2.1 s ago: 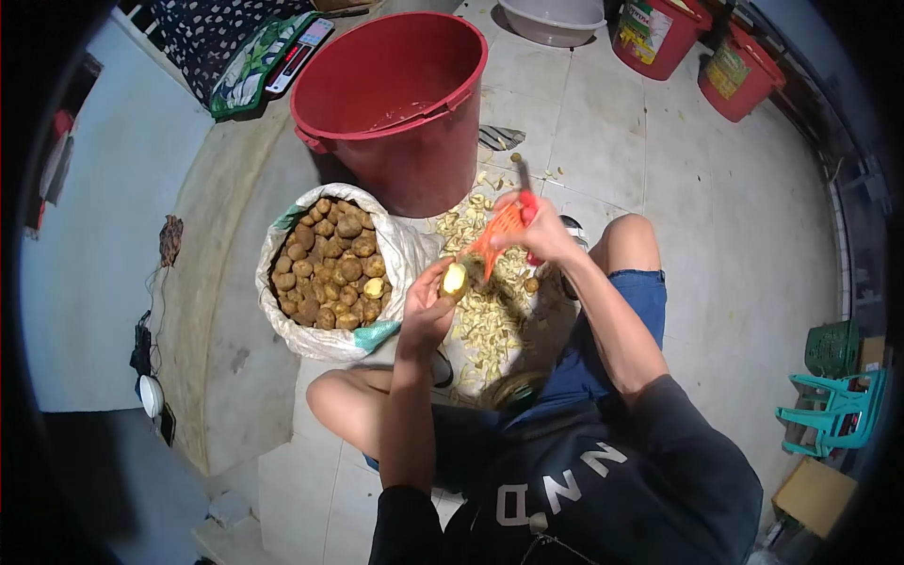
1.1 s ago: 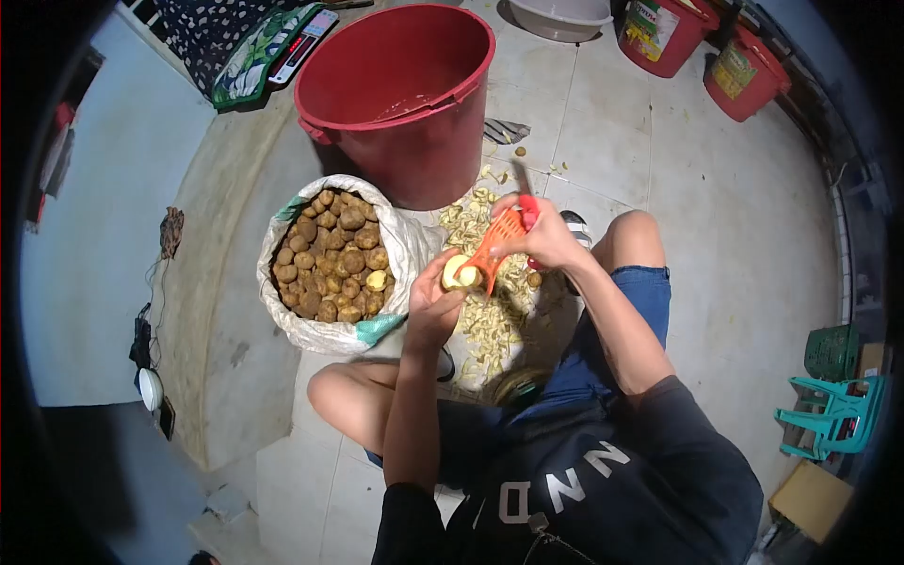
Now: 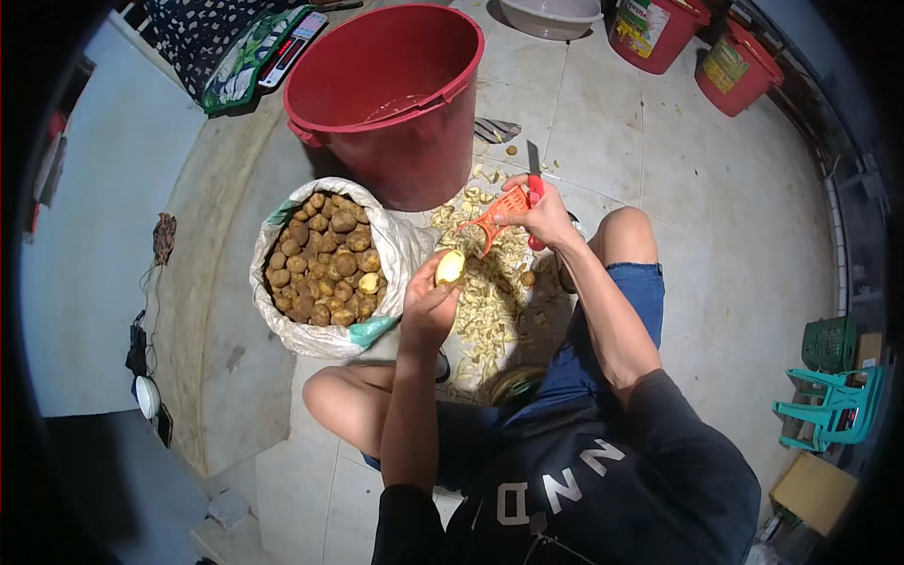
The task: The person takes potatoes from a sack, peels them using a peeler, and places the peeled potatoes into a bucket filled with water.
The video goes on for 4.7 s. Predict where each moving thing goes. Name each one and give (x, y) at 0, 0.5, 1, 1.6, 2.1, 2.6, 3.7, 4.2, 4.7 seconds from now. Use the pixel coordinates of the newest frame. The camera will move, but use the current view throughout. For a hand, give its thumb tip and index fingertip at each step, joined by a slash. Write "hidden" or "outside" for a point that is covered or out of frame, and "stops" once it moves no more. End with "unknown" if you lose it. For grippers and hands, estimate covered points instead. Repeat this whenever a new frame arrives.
orange peeler: (499, 215) (502, 215) (499, 223) (485, 247) (491, 237) (488, 226) (468, 256) (466, 258) (474, 251)
red-handled knife: (535, 185) (537, 185) (536, 187) (517, 208) (520, 202) (522, 197) (504, 219) (501, 222) (510, 212)
small oval potato: (449, 268) (452, 269) (457, 277) (454, 275) (452, 274) (416, 274) (447, 294) (442, 293) (439, 294)
left hand: (447, 286)/(451, 252) (446, 287)/(450, 251) (459, 293)/(457, 253) (456, 298)/(450, 252) (453, 298)/(450, 255) (403, 270)/(420, 257) (425, 277)/(436, 278) (441, 282)/(438, 283) (425, 282)/(435, 284)
right hand: (492, 221)/(500, 192) (494, 223)/(502, 193) (495, 228)/(501, 196) (482, 253)/(485, 218) (486, 252)/(488, 217) (485, 228)/(494, 205) (470, 248)/(475, 217) (466, 257)/(469, 227) (473, 253)/(476, 223)

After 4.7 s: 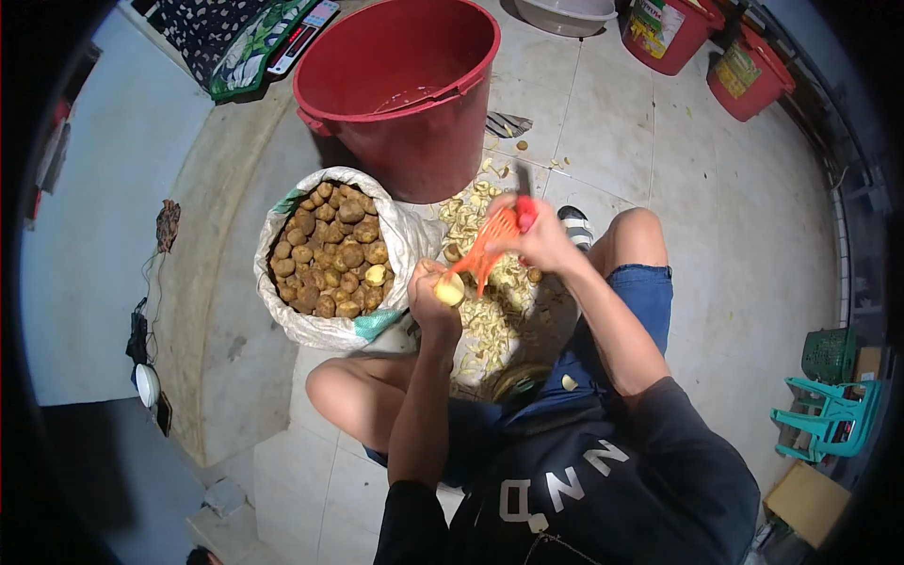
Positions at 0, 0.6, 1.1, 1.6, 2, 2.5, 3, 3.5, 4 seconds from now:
orange peeler: (487, 247) (491, 246) (495, 223) (486, 235) (482, 247) (494, 222) (525, 194) (590, 150) (596, 149)
red-handled knife: (525, 209) (528, 206) (539, 198) (522, 206) (516, 214) (531, 197) (567, 165) (631, 132) (632, 130)
small oval potato: (449, 290) (448, 287) (440, 285) (411, 271) (453, 280) (449, 277) (448, 252) (360, 74) hidden
left hand: (436, 277)/(445, 279) (434, 273)/(443, 273) (427, 267)/(440, 267) (400, 260)/(415, 268) (427, 259)/(439, 265) (430, 259)/(443, 267) (428, 253)/(437, 236) (447, 150)/(454, 152) (542, 283)/(546, 268)
right hand: (486, 250)/(490, 219) (488, 248)/(492, 217) (495, 223)/(506, 199) (485, 238)/(495, 214) (481, 247)/(487, 222) (492, 230)/(501, 205) (525, 191)/(537, 165) (595, 144)/(608, 130) (598, 144)/(608, 130)

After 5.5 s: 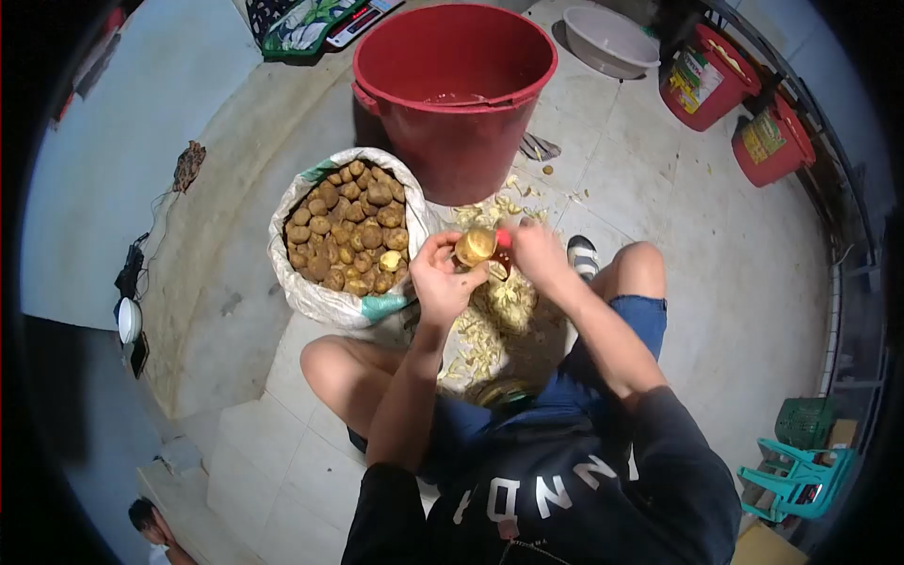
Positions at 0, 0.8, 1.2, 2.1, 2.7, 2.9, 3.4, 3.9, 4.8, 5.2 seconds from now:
orange peeler: (497, 264) (501, 260) (488, 267) (520, 241) (530, 218) (522, 233) (529, 222) (530, 224) (517, 236) (532, 220)
red-handled knife: (501, 239) (514, 234) (500, 242) (556, 209) (562, 194) (553, 201) (573, 193) (567, 198) (554, 200) (572, 190)
round brown potato: (475, 246) (471, 239) (471, 237) (487, 269) (488, 263) (488, 263) (489, 255) (478, 246) (489, 261) (481, 260)
left hand: (483, 265)/(460, 233) (479, 253)/(456, 228) (464, 249)/(455, 226) (509, 287)/(493, 248) (495, 282)/(488, 249) (495, 284)/(488, 248) (478, 268)/(478, 232) (467, 253)/(469, 231) (491, 278)/(478, 248) (472, 276)/(469, 249)
right hand: (511, 237)/(504, 224) (517, 243)/(515, 231) (491, 260)/(497, 239) (519, 239)/(527, 215) (524, 218)/(535, 196) (520, 232)/(530, 208) (530, 218)/(541, 196) (528, 221)/(542, 204) (522, 225)/(530, 205) (531, 212)/(541, 196)

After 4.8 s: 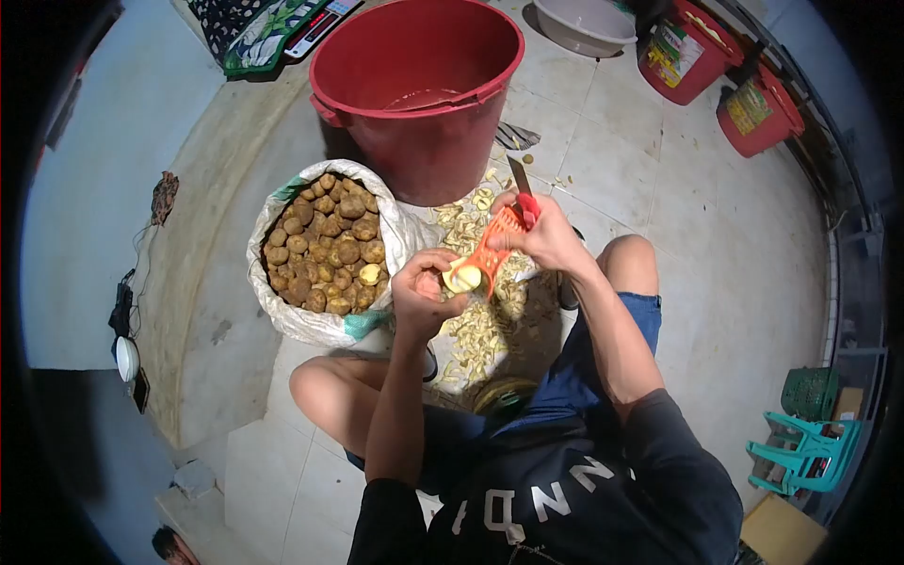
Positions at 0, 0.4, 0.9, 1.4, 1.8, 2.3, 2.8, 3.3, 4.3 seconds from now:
orange peeler: (490, 247) (505, 227) (501, 234) (495, 248) (508, 245) (502, 250) (499, 245) (499, 237) (495, 246)
red-handled knife: (527, 203) (546, 191) (547, 195) (536, 206) (553, 202) (545, 208) stops
left hand: (465, 295)/(447, 265) (444, 296)/(439, 267) (454, 293)/(446, 272) (466, 299)/(462, 252) (464, 301)/(463, 258) (466, 299)/(464, 257) (460, 288)/(459, 251) (450, 267)/(457, 246) (453, 274)/(459, 255)
right hand: (494, 234)/(502, 211) (502, 220)/(512, 201) (502, 220)/(514, 198) (493, 245)/(502, 220) (505, 238)/(515, 209) (498, 246)/(508, 216) (497, 236)/(510, 203) (497, 230)/(513, 202) (496, 238)/(509, 210)

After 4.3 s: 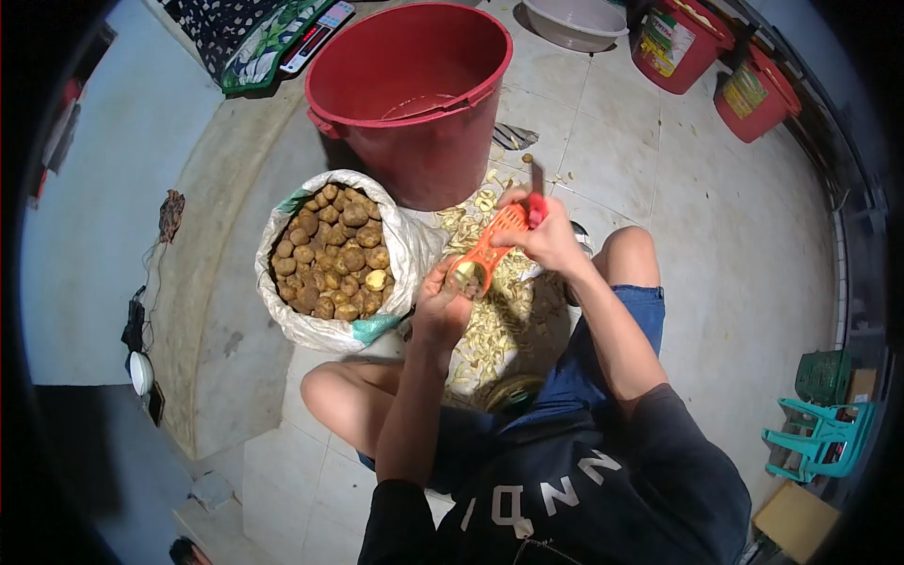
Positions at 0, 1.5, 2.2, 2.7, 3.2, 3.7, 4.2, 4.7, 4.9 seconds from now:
orange peeler: (492, 244) (532, 210) (496, 232) (483, 252) (490, 251) (486, 254) (484, 255) (492, 245) (504, 226)
red-handled knife: (537, 205) (553, 181) (528, 197) (515, 218) (517, 211) (515, 211) (517, 213) (526, 206) (539, 195)
large brown potato: hidden (283, 269) (385, 220) (459, 278) (468, 283) (469, 285) (460, 282) (450, 278) (451, 279)
left hand: (453, 274)/(458, 256) (295, 261)/(280, 258) (378, 236)/(376, 205) (457, 291)/(455, 259) (469, 309)/(463, 264) (466, 304)/(462, 262) (458, 293)/(454, 257) stops
right hand: (492, 237)/(503, 209) (532, 209)/(550, 184) (496, 230)/(511, 208) (482, 256)/(489, 229) (489, 255)/(496, 225) (485, 257)/(494, 226) (483, 256)/(492, 228) (487, 249)/(496, 218) (498, 230)/(508, 204)

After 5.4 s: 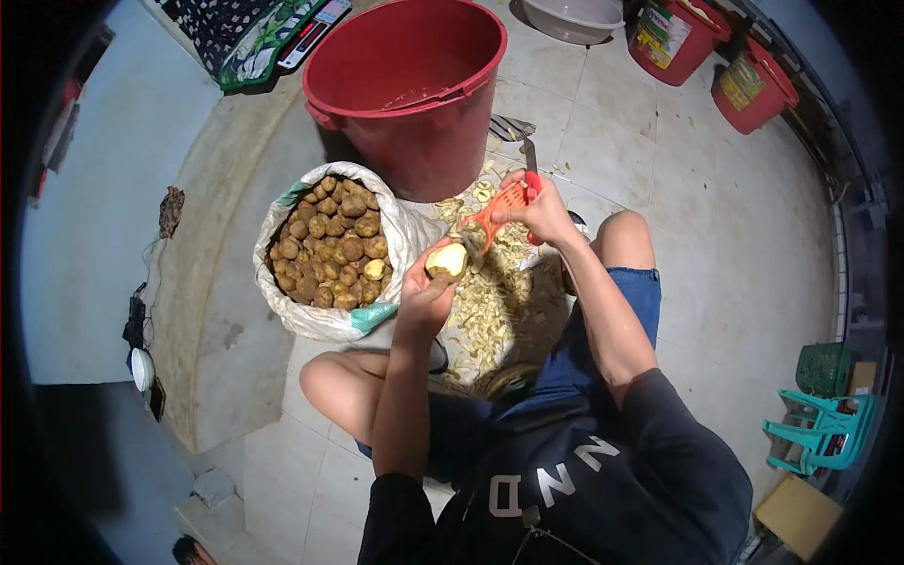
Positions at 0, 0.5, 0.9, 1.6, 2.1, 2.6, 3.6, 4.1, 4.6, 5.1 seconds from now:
orange peeler: (496, 213) (493, 217) (496, 211) (498, 219) (480, 245) (485, 227) (484, 237) (485, 245) (484, 244) (487, 233)
red-handled knife: (533, 182) (531, 186) (532, 182) (530, 185) (481, 197) (488, 180) (493, 183) (493, 189) (497, 185) (505, 178)
large brown potato: (446, 261) (451, 262) (451, 261) (452, 262) (466, 264) (464, 266) (471, 262) (470, 262) (462, 261) (458, 254)
left hand: (445, 272)/(449, 241) (449, 267)/(453, 241) (453, 273)/(455, 243) (458, 278)/(455, 242) (473, 284)/(462, 247) (468, 269)/(469, 251) (471, 280)/(459, 241) (468, 275)/(461, 242) (453, 269)/(462, 239) (446, 264)/(460, 234)
right hand: (490, 217)/(501, 194) (491, 222)/(501, 195) (487, 224)/(496, 196) (495, 219)/(502, 197) (473, 203)/(488, 208) (481, 193)/(492, 193) (483, 193)/(493, 191) stops

